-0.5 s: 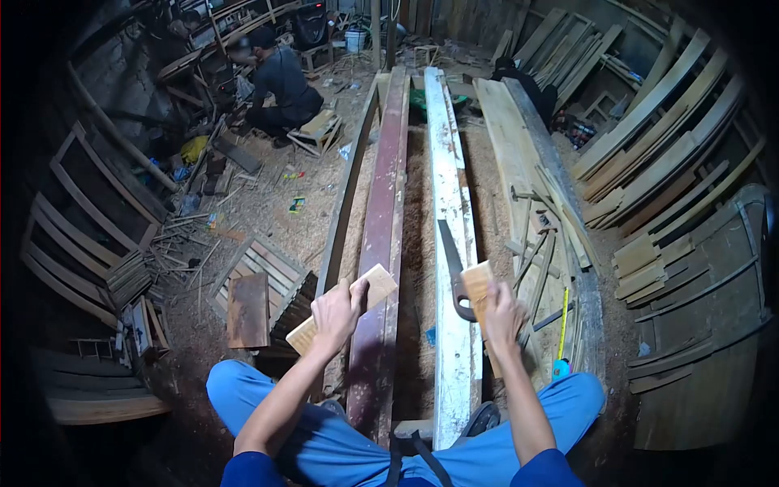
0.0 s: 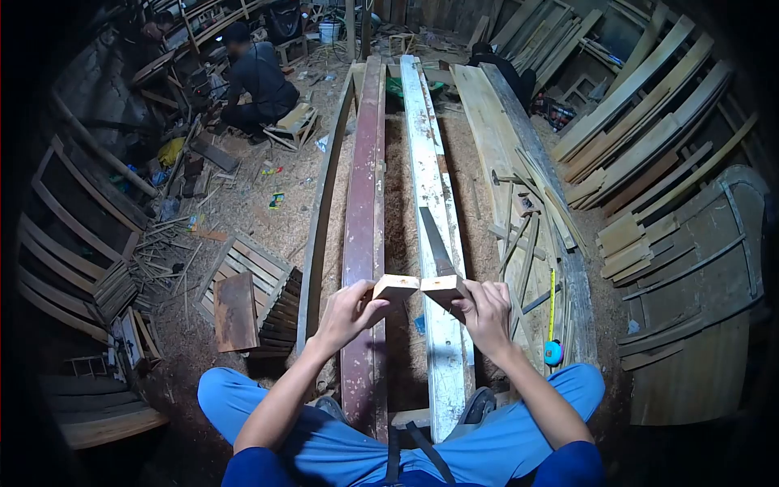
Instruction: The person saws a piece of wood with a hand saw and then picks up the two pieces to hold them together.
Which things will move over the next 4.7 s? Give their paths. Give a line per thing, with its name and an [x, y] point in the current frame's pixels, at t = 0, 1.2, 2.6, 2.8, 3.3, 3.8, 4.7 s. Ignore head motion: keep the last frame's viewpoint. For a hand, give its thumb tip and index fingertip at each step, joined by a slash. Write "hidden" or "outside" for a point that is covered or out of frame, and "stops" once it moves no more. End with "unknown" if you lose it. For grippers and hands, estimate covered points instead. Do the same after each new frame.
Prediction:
light wooden block: [393, 289] [402, 305] [383, 306] [390, 311] [393, 314] [409, 298] [428, 288]
wooden block with dark marks: [443, 290] [434, 313] [433, 314] [441, 317] hidden hidden hidden
left hand: [384, 301]/[374, 287] [384, 318]/[389, 285] [363, 295]/[370, 266] [368, 282]/[366, 260] [374, 286]/[372, 265] [379, 287]/[374, 270] [389, 302]/[379, 264]
right hand: [454, 296]/[462, 283] [446, 313]/[438, 292] [452, 292]/[451, 272] [458, 287]/[457, 269] [441, 295]/[439, 274] [424, 330]/[431, 283] [470, 291]/[470, 276]

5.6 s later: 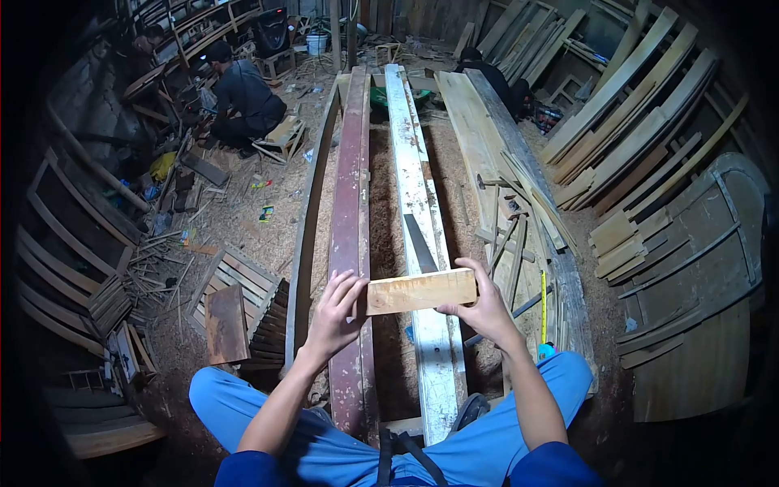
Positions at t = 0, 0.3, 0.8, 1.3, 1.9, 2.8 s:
light wooden block: [420, 292] [434, 307] [416, 312] [413, 299] [411, 296] [384, 319]
left hand: [362, 314]/[367, 277] [402, 316]/[402, 283] [398, 324]/[412, 298] [397, 311]/[408, 289] [382, 302]/[383, 272] [366, 348]/[355, 321]
right hand: [440, 298]/[461, 253] [430, 310]/[436, 290] [429, 324]/[413, 308] [445, 323]/[431, 307] [449, 312]/[435, 277] [403, 340]/[394, 312]

